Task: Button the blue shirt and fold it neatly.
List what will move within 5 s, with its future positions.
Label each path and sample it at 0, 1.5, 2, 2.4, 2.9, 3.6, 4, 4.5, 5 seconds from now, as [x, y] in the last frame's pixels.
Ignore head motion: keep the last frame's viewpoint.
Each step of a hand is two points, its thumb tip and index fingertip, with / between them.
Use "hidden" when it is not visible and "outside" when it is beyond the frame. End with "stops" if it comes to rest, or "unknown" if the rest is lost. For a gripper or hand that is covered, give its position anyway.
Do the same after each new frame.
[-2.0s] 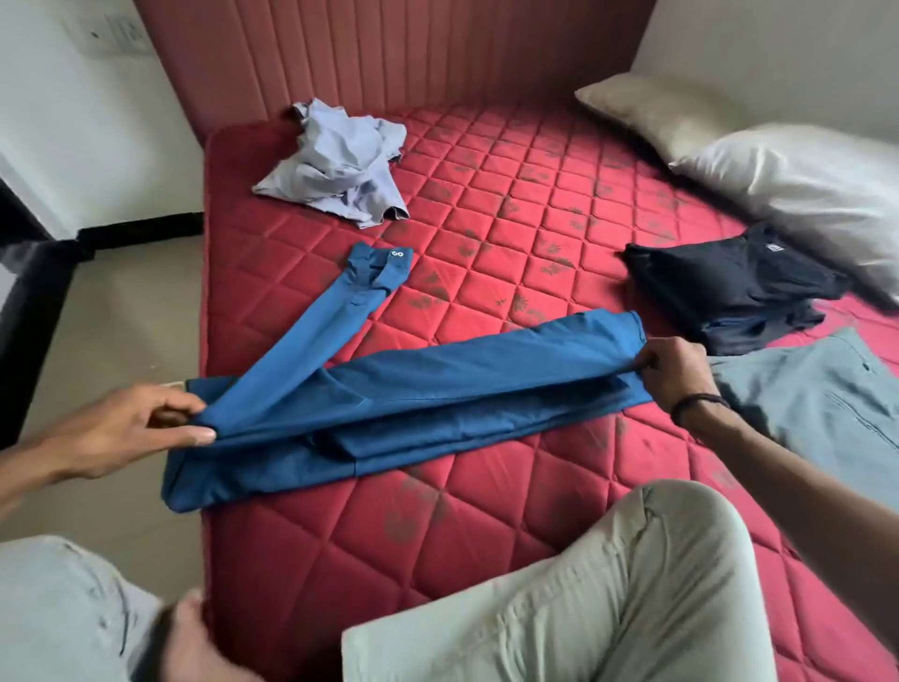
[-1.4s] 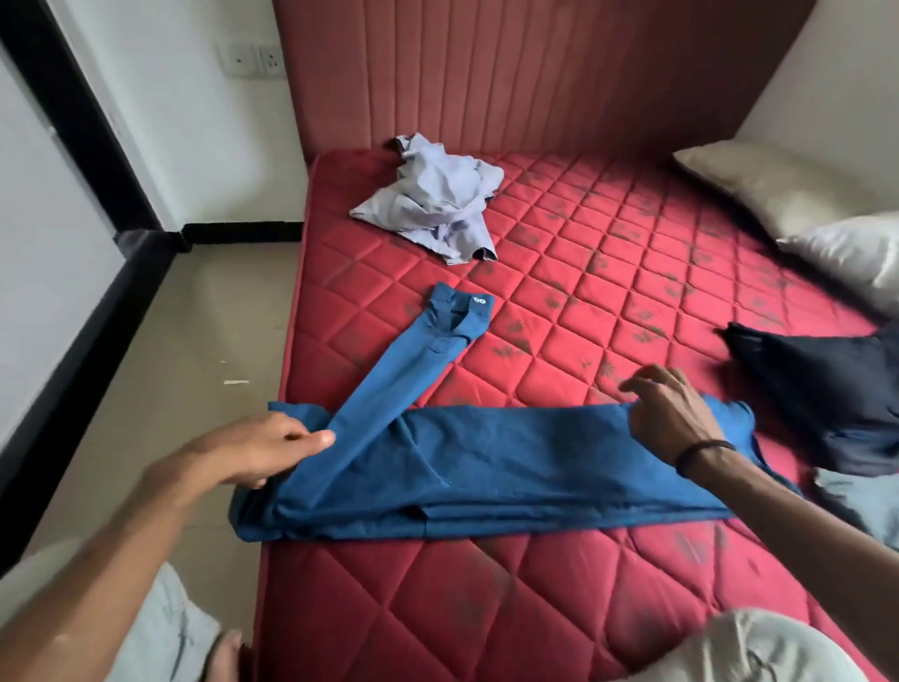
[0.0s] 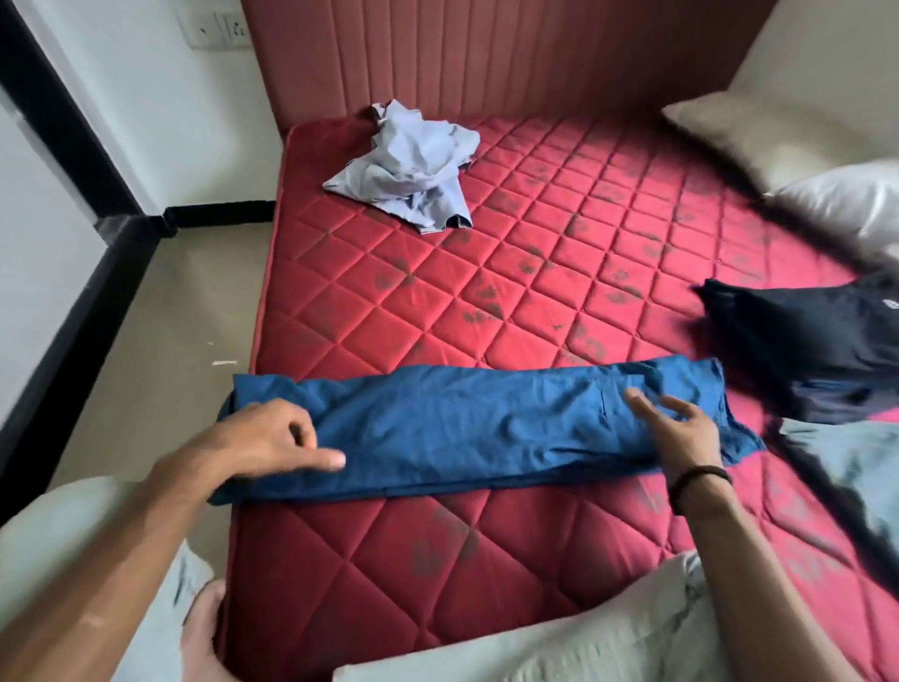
blue button-up shirt: [478, 426] [443, 431] [422, 425] [394, 423] [381, 430] [305, 420] [300, 436] [337, 434] [309, 454]
left hand: [343, 450]/[312, 450] [619, 449]/[603, 402] [490, 356]/[535, 389] [464, 384]/[490, 396] [473, 370]/[446, 338] [308, 385]/[319, 397] [258, 407]/[240, 379] [319, 427]/[302, 396] [221, 395]/[288, 407]
right hand: [635, 391]/[654, 395] [679, 388]/[706, 413] [515, 411]/[517, 405] [520, 405]/[529, 362] [494, 419]/[513, 366] [313, 430]/[323, 401] [313, 449]/[322, 396] [360, 407]/[388, 399] [359, 448]/[336, 416]

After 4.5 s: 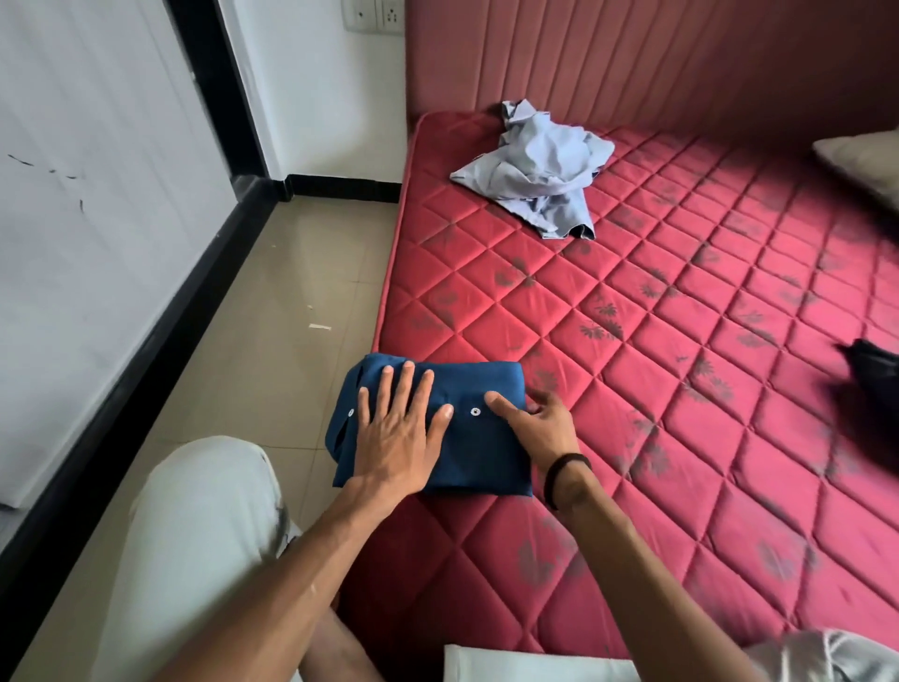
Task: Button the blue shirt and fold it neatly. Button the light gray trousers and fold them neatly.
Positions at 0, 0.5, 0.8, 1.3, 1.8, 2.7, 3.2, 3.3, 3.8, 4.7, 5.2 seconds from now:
blue button-up shirt: [457, 422] [474, 442] [579, 400] [554, 479] [556, 476] [873, 532] outside outside outside hidden hidden
left hand: [445, 412]/[424, 378] [408, 368]/[450, 390] [546, 390]/[554, 394] [488, 440]/[478, 444] [502, 438]/[474, 426] [872, 467]/[841, 475] outside outside outside [630, 414]/[609, 384] [537, 252]/[522, 230]
right hand: [485, 401]/[508, 398] [526, 447]/[508, 411] [595, 506]/[549, 495] [606, 460]/[616, 458] [612, 452]/[623, 459] outside outside outside outside [698, 460]/[710, 429] [550, 245]/[561, 238]

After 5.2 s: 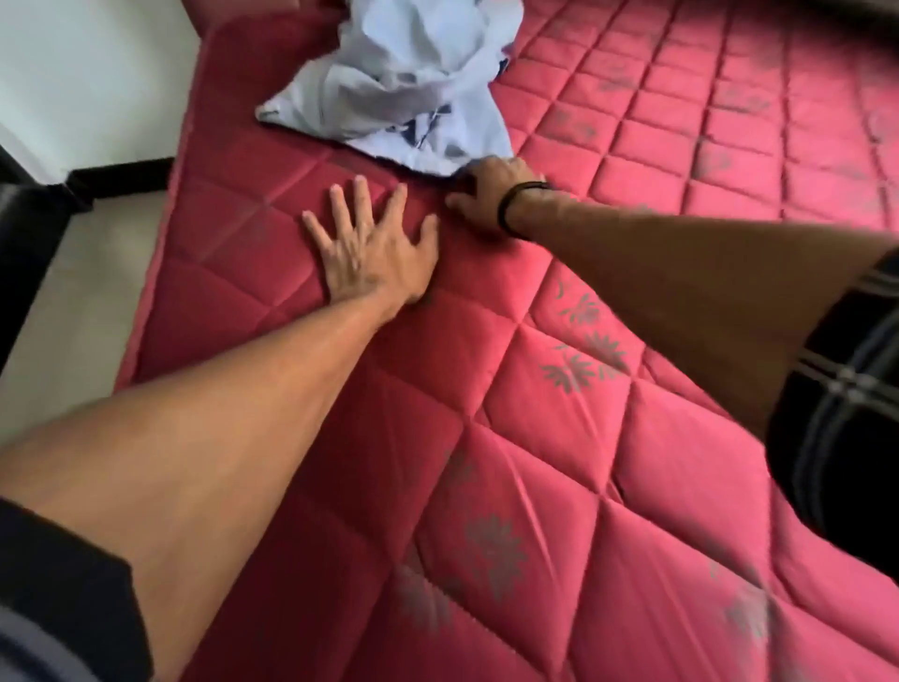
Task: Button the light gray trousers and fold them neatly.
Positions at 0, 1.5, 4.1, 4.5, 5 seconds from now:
left hand: [428, 226]/[394, 190] outside unknown
right hand: [448, 207]/[466, 189] outside unknown

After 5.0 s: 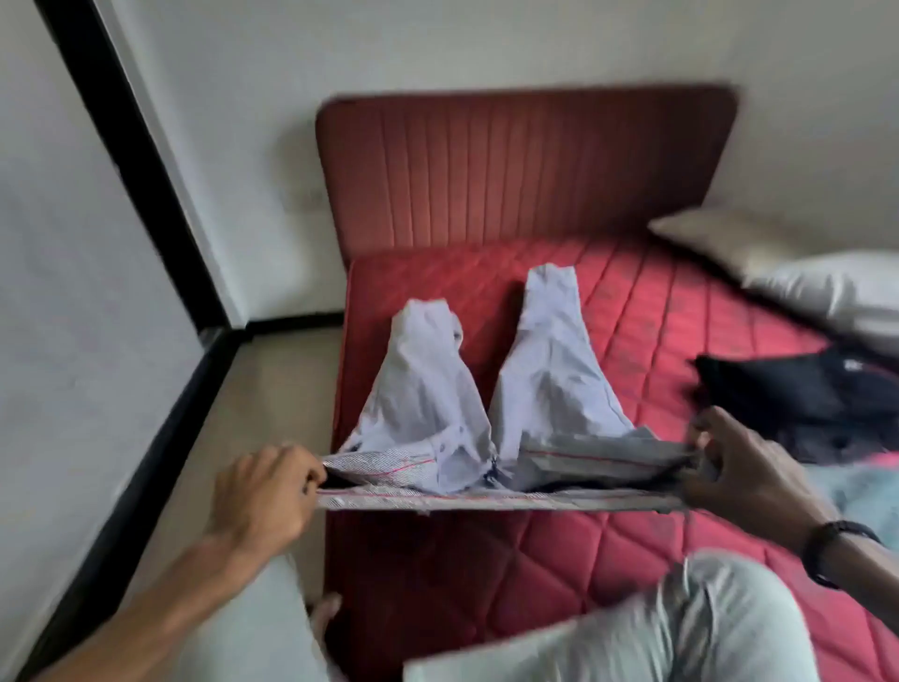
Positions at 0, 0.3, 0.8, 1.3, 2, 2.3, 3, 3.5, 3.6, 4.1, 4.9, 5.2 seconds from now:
light gray trousers: [506, 415] [499, 488] [497, 488] [498, 481] stops
left hand: [309, 496]/[318, 483] [422, 596]/[383, 563] [432, 538]/[434, 532] [465, 548]/[469, 541] [472, 558]/[480, 544] [473, 557]/[483, 541] [458, 585]/[467, 576] [513, 584]/[502, 554] [526, 564]/[520, 544] [510, 575]/[513, 555] [526, 573]/[524, 581] [523, 595]/[520, 606]
right hand: [683, 500]/[690, 458] [583, 599]/[575, 551] [550, 562]/[545, 560] [501, 569]/[484, 563] [503, 553]/[494, 556] [508, 559]/[508, 559] [533, 586]/[519, 552] [544, 578]/[522, 566] [543, 579]/[527, 557] [541, 586]/[524, 575] [541, 584]/[548, 574] [557, 600]/[529, 574]

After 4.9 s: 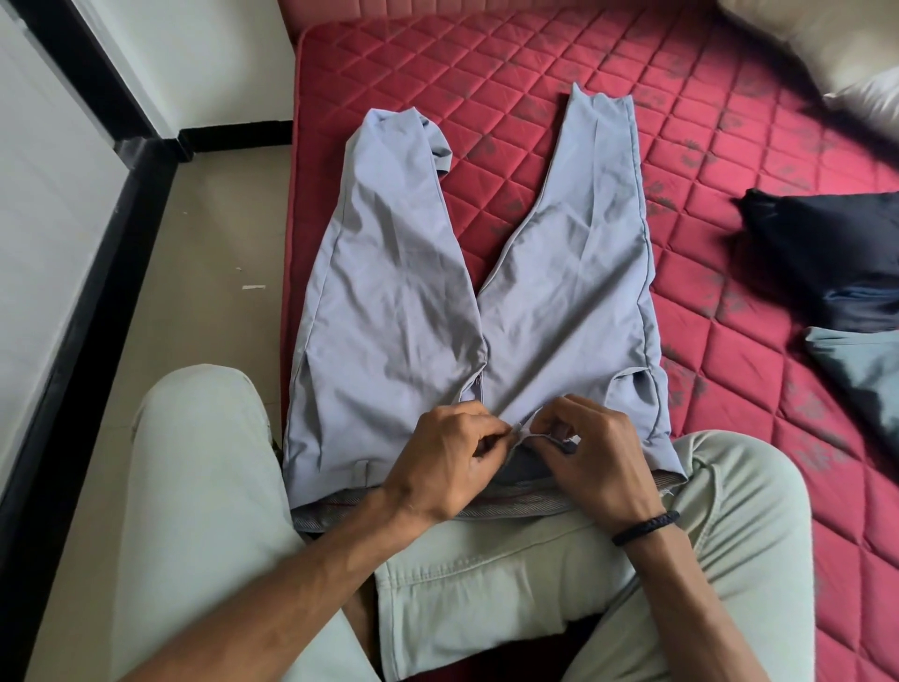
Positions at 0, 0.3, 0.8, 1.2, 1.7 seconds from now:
left hand: [514, 432]/[510, 439] [508, 454]/[503, 463] [452, 352]/[462, 348] [477, 342]/[450, 342] [484, 347]/[454, 349]
right hand: [529, 441]/[540, 434] [545, 457]/[517, 431] [489, 392]/[482, 386] [476, 368]/[478, 375] [488, 504]/[472, 469]

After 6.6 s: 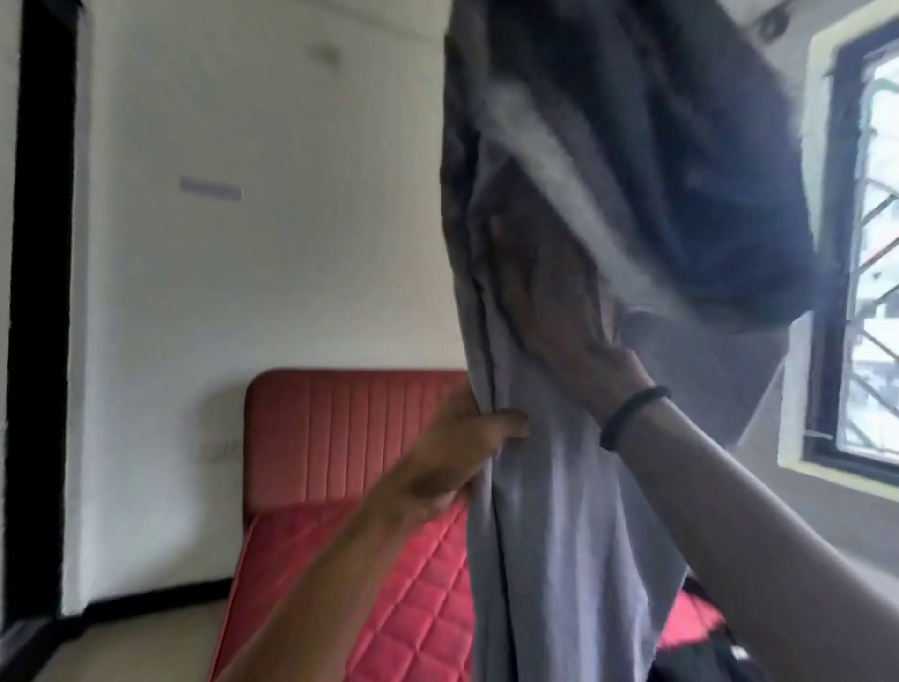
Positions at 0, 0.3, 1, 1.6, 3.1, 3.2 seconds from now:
light gray trousers: [618, 337] [477, 558] outside outside outside outside
left hand: [518, 444]/[533, 404] [419, 601]/[433, 602] outside outside outside outside

